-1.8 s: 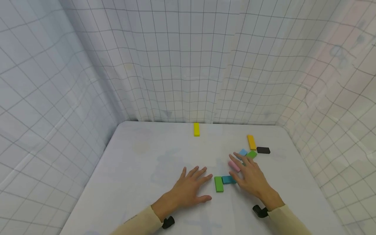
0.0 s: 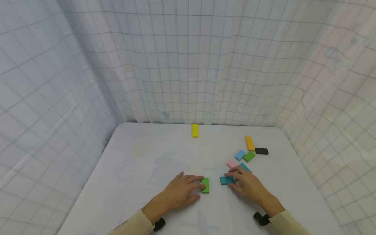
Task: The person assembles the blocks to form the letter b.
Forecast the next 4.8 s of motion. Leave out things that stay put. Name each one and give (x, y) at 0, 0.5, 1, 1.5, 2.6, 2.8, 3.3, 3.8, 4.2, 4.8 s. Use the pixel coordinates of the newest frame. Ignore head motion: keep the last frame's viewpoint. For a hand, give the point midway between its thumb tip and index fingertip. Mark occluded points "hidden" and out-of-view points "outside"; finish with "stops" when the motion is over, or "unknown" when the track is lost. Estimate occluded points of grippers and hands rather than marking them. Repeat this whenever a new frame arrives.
green rectangular block: (206, 185) (198, 185) (196, 185) stops
teal rectangular block: (227, 180) (226, 181) (226, 180) (226, 180) (226, 179) (225, 178) (223, 177) (221, 176) (219, 174) (216, 173)
left hand: (197, 192) (190, 190) (188, 189) stops
right hand: (221, 180) (219, 181) (219, 180) (219, 181) (218, 180) (218, 180) (216, 178) (215, 176) (212, 175) (208, 173)

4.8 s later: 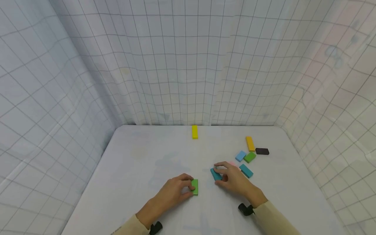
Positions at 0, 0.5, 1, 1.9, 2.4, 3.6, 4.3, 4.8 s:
teal rectangular block: (216, 175) (213, 174) (210, 173) (199, 170) (195, 171) stops
right hand: (208, 175) (207, 175) (204, 175) (193, 173) (190, 173) (190, 174) (189, 174) (189, 171)

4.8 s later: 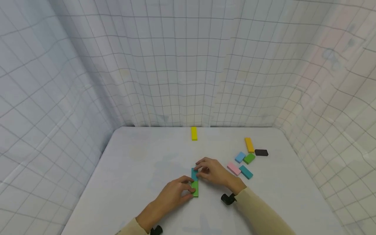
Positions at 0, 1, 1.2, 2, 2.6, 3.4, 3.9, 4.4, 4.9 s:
long yellow block: (194, 133) (194, 133) (194, 133) (194, 133) (194, 134) (195, 141) (196, 145) (196, 149) (195, 151)
right hand: (189, 173) (189, 148) (189, 145) (189, 145) (189, 145) (191, 149) (191, 150) (191, 154) (189, 156)

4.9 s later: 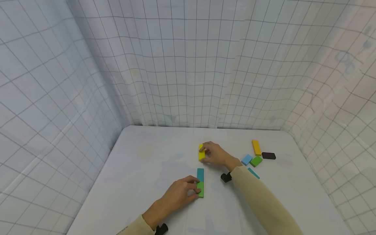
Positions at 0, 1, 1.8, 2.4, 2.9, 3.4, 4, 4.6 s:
long yellow block: (201, 152) (201, 159) stops
right hand: (195, 156) (194, 161) (194, 162) (194, 162) (194, 163) (193, 161) (197, 156) (213, 151)

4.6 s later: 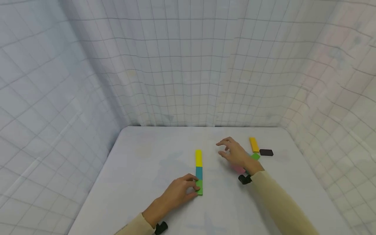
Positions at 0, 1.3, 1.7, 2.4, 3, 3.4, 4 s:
long orange block: (254, 144) (254, 144) (253, 144) (249, 144) (248, 145) (245, 144) (238, 142)
right hand: (211, 149) (244, 145) (245, 145) (242, 147) (241, 147) (238, 145) (231, 144)

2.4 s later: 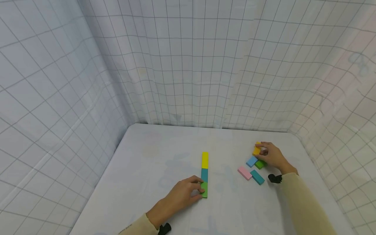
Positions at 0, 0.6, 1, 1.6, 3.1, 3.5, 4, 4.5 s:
long orange block: (257, 149) (256, 150) (253, 148) (246, 146) (221, 141) (215, 142) (210, 142) (208, 143)
right hand: (249, 152) (248, 151) (245, 149) (238, 147) (214, 145) (208, 145) (203, 145) (201, 146)

